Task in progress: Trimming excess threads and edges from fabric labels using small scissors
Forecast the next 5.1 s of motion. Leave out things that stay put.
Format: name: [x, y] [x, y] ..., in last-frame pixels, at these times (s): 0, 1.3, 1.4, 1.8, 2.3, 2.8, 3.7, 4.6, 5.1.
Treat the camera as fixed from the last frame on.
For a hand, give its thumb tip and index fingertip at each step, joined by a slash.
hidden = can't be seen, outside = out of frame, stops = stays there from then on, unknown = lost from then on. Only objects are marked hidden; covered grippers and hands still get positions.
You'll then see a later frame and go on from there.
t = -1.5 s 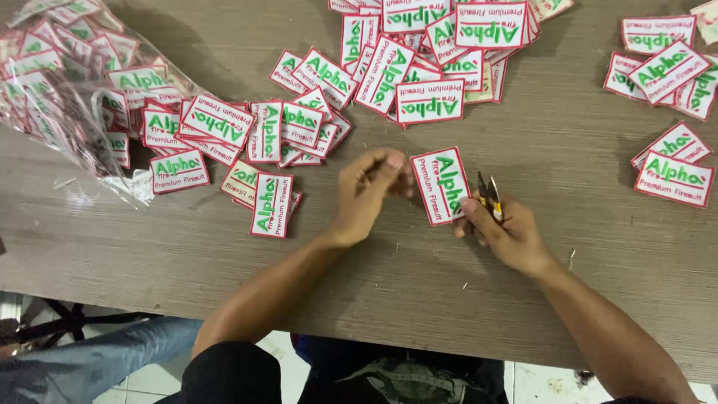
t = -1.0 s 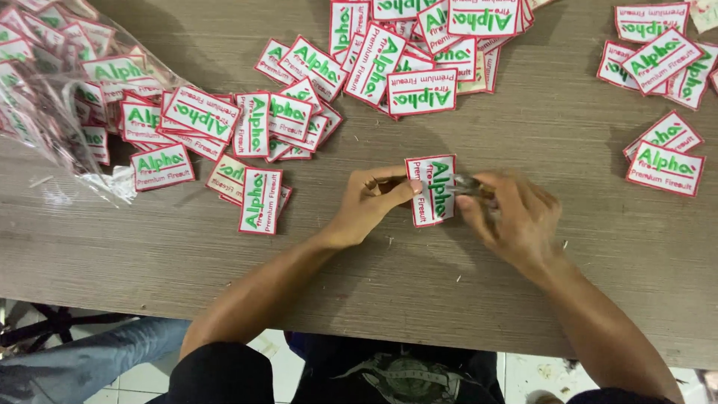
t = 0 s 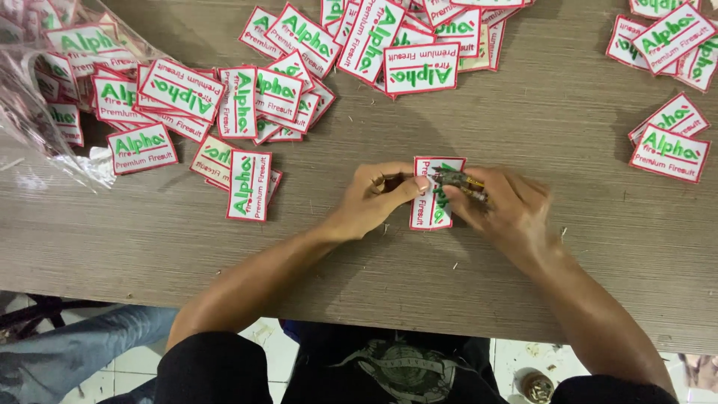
white Alpha fabric label with red border: [435, 192] [477, 160] [461, 171] [474, 160] [465, 160] [415, 185] [418, 194] [418, 199] [424, 168]
small yellow-handled thread snips: [462, 182] [537, 152] [516, 162] [532, 153] [524, 159] [469, 191] [480, 196] [472, 188] [484, 170]
left hand: [427, 187]/[430, 180] [447, 211]/[441, 161] [456, 204]/[455, 179] [438, 190]/[424, 177] [366, 130]/[393, 146] [435, 167]/[433, 152] [434, 171]/[431, 159] [440, 179]/[442, 166] [433, 225]/[433, 168]
right hand: [450, 185]/[468, 173] [504, 147]/[508, 179] [483, 155]/[489, 187] [505, 146]/[504, 173] [496, 150]/[499, 173] [436, 187]/[441, 209] [456, 181]/[448, 198] [453, 189]/[453, 183] [458, 170]/[459, 178]

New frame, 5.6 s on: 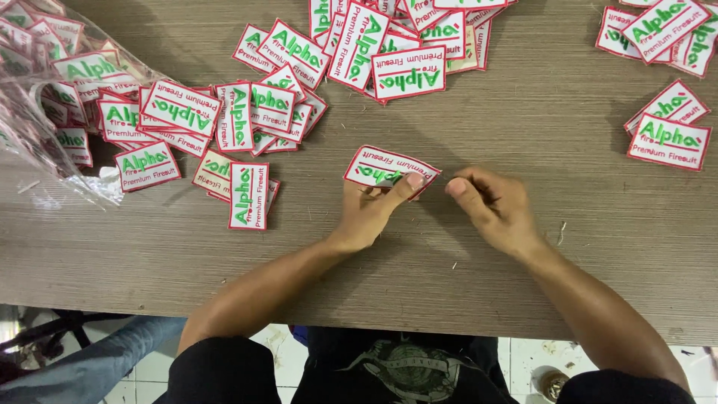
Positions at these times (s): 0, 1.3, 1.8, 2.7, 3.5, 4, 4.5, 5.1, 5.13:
white Alpha fabric label with red border: [390, 172] [396, 179] [396, 181] [398, 183] [404, 188] [430, 162] [427, 163] [423, 169] [425, 169]
small yellow-handled thread snips: hidden [467, 181] [466, 184] hidden [466, 199] [490, 178] [486, 179] [481, 170] [482, 176]
left hand: [428, 185]/[412, 162] [427, 187]/[422, 171] [429, 188]/[425, 173] [428, 191]/[423, 177] [406, 161]/[412, 161] [366, 136]/[379, 144] [325, 118]/[351, 140] [404, 164]/[400, 150] [406, 166]/[402, 151]
right hand: [453, 177]/[451, 194] [453, 179]/[459, 189] [451, 180]/[456, 191] [451, 180]/[451, 191] [441, 200]/[446, 201] [466, 173]/[467, 189] [461, 176]/[465, 194] [487, 176]/[479, 164] [476, 179]/[477, 164]

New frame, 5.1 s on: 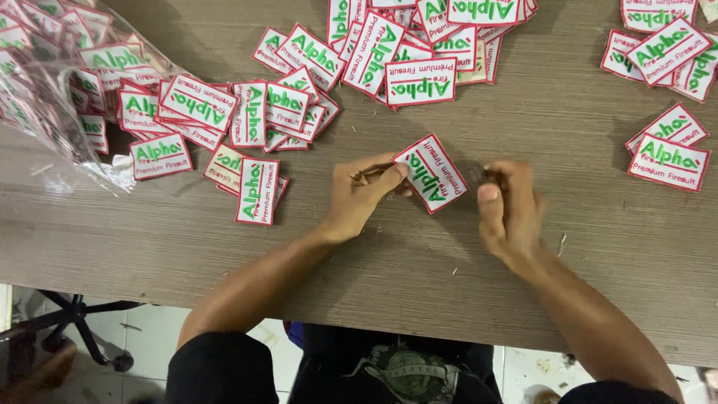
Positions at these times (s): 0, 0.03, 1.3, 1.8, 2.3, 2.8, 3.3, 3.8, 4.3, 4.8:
white Alpha fabric label with red border: [431, 174] [433, 174] [436, 176] [435, 185] [434, 187] [432, 193] [429, 206] [425, 210] [425, 208] [467, 164]
small yellow-handled thread snips: [487, 178] [488, 184] [460, 182] [462, 184] [455, 185] [466, 196] [491, 196] [473, 195] [479, 196] [530, 151]
left hand: [413, 168]/[409, 154] [415, 170]/[411, 155] [421, 184]/[422, 166] [419, 180]/[422, 168] [420, 181]/[423, 170] [378, 142]/[390, 134] [425, 187]/[431, 180] [429, 189]/[434, 181] [430, 189]/[434, 180] [430, 190]/[436, 193]
right hand: [492, 184]/[485, 172] [482, 186]/[483, 172] [443, 182]/[466, 170] [448, 183]/[469, 170] [441, 186]/[457, 176] [450, 187]/[453, 194] [464, 183]/[458, 189] [452, 184]/[451, 198] [457, 181]/[453, 196] [508, 144]/[499, 158]

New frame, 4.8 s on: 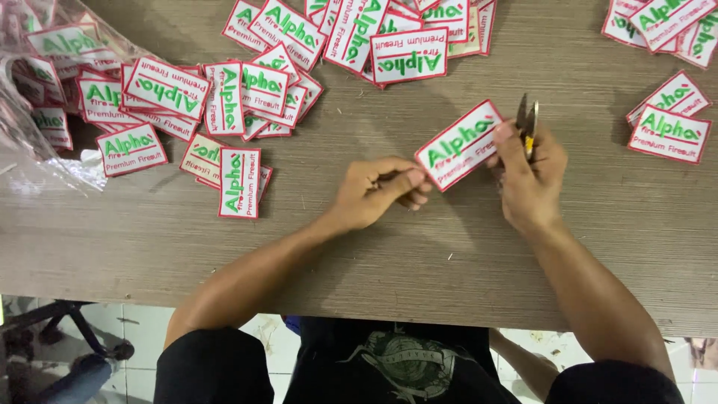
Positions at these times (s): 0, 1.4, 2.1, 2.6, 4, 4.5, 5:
white Alpha fabric label with red border: [460, 145] [418, 185] [422, 192] [417, 164] [409, 149] [389, 139] [389, 142]
small yellow-handled thread snips: [527, 129] [465, 171] [474, 175] [448, 163] [460, 173] [447, 167] [443, 166]
left hand: [422, 176]/[428, 178] [411, 173]/[412, 136] [425, 182]/[429, 153] [411, 156]/[416, 142] [423, 176]/[418, 158] [410, 163]/[398, 148] [412, 166]/[396, 152]
right hand: [504, 122]/[494, 137] [451, 172]/[472, 163] [438, 180]/[452, 148] [446, 168]/[459, 146] [440, 181]/[455, 157] [431, 178]/[456, 167] [439, 174]/[457, 170]

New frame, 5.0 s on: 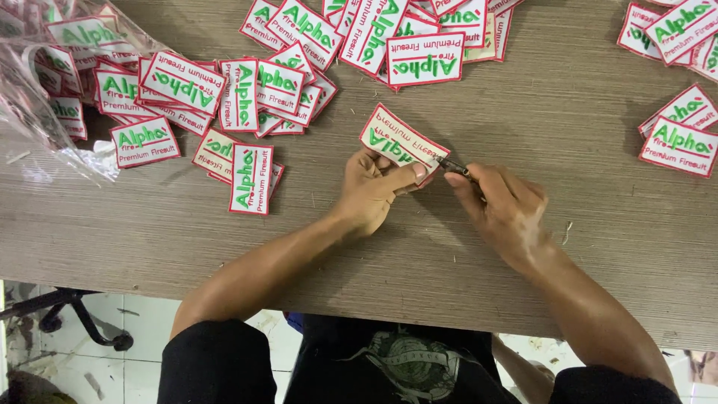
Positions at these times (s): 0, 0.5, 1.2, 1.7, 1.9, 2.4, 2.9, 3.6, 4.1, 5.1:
white Alpha fabric label with red border: [405, 144] [409, 146] [444, 136] [412, 130] [406, 126] [408, 130] [402, 132] [408, 128] [411, 130] [433, 147]
small yellow-handled thread snips: [458, 169] [457, 169] [500, 158] [490, 172] [473, 166] [476, 161] [469, 171] [456, 178] [453, 175] [500, 165]
left hand: [428, 168]/[411, 154] [434, 171]/[419, 155] [369, 116]/[380, 114] [431, 154]/[432, 146] [421, 144]/[421, 137] [420, 150]/[422, 141] [417, 146]/[422, 145] [418, 148]/[421, 146] [420, 150]/[423, 149] [449, 192]/[446, 176]
right hand: [453, 177]/[471, 174] [453, 175]/[469, 175] [478, 157]/[475, 163] [476, 171]/[478, 163] [464, 170]/[480, 161] [463, 168]/[482, 158] [456, 176]/[476, 168] [450, 183]/[468, 174] [446, 181]/[466, 176] [458, 160]/[469, 161]

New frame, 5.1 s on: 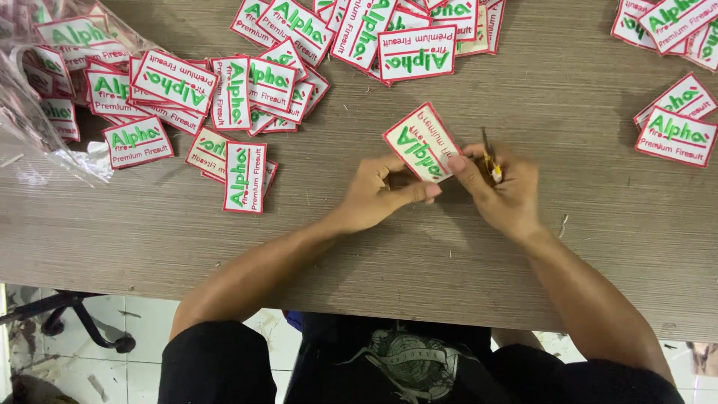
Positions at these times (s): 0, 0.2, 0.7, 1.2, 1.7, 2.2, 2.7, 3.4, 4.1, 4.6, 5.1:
white Alpha fabric label with red border: [424, 144] [457, 121] [454, 132] [453, 127] [445, 134] [443, 154] [440, 154] [434, 170] [442, 197] [438, 193] [438, 171]
small yellow-handled thread snips: [491, 160] [522, 148] [503, 171] [501, 163] [500, 165] [506, 172] [517, 154] [504, 153] [483, 180] [485, 185] [493, 162]
left hand: [441, 189]/[438, 173] [434, 182]/[443, 181] [392, 171]/[390, 174] [386, 179]/[388, 157] [416, 178]/[417, 152] [423, 161]/[428, 155] [394, 142]/[406, 148] [429, 175]/[424, 141] [434, 188]/[439, 178] [433, 174]/[435, 176] [410, 143]/[428, 190]
right hand: [449, 157]/[461, 157] [482, 139]/[482, 145] [487, 154]/[491, 156] [483, 148]/[486, 152] [479, 151]/[482, 153] [483, 153]/[493, 137] [494, 144]/[484, 156] [526, 150]/[493, 150] [457, 180]/[465, 179] [453, 186]/[462, 184] [466, 157]/[470, 176]

